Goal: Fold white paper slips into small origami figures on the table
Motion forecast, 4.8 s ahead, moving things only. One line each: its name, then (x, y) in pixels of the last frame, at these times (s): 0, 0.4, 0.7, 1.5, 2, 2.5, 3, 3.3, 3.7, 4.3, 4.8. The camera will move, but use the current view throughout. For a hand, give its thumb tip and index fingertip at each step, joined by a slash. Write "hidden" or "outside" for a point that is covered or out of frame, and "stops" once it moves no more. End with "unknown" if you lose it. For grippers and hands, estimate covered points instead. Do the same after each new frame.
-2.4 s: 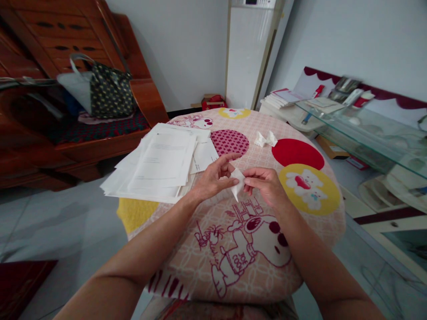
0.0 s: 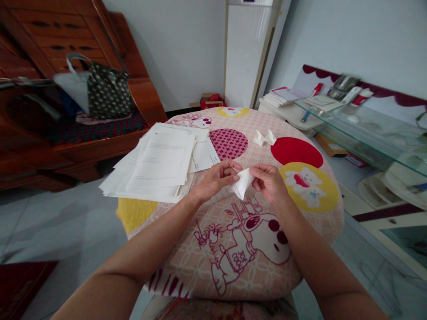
folded white paper slip: (242, 183) (242, 180) (239, 181) (241, 177) (241, 186) (238, 191) (239, 192) (240, 192) (239, 192) (242, 193) (244, 192)
left hand: (241, 179)/(240, 172) (241, 179)/(244, 169) (237, 176)/(241, 164) (236, 174)/(241, 165) (236, 188)/(231, 190) (232, 188)/(222, 194) (233, 189)/(226, 192) (234, 190)/(227, 192) (235, 190)/(227, 191) (238, 191)/(242, 193) (242, 199)/(241, 190)
right hand: (248, 169)/(252, 177) (250, 167)/(252, 174) (249, 170)/(250, 175) (246, 174)/(242, 177) (242, 188)/(243, 188) (242, 185)/(242, 188) (242, 185)/(244, 187) (242, 187)/(244, 186) (243, 188)/(244, 186) (244, 185)/(244, 185) (249, 186)/(249, 181)

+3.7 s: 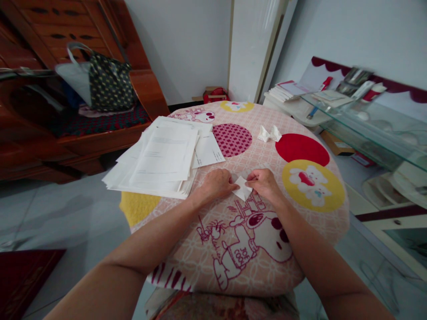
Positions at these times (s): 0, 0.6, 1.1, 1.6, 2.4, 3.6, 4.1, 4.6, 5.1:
folded white paper slip: (242, 188) (245, 190) (247, 188) (245, 189) (241, 191) (243, 191) (242, 188) (242, 188) (243, 174)
left hand: (238, 186)/(230, 187) (241, 188)/(245, 189) (245, 196)/(244, 187) (245, 197)/(246, 185) (234, 185)/(244, 183) (232, 190)/(245, 184) (229, 180)/(240, 173) (236, 182)/(242, 173) (240, 179)/(240, 172)
right hand: (246, 184)/(248, 183) (247, 182)/(248, 182) (252, 183)/(253, 178) (253, 190)/(251, 187) (246, 189)/(239, 191) (256, 203)/(247, 210) (249, 191)/(252, 187) (252, 185)/(253, 184) (247, 177)/(247, 161)

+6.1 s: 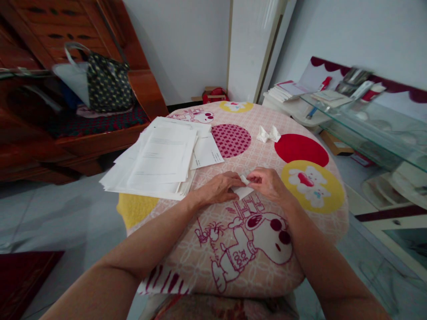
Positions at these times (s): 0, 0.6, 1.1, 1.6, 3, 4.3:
left hand: (238, 195)/(246, 190) (240, 192)/(244, 189) (239, 190)/(242, 192) (236, 185)/(236, 186) (231, 180)/(227, 183) (233, 181)/(239, 179)
right hand: (250, 185)/(246, 184) (248, 195)/(243, 192) (249, 190)/(250, 198) (249, 188)/(253, 193) (250, 185)/(253, 190) (248, 184)/(253, 189)

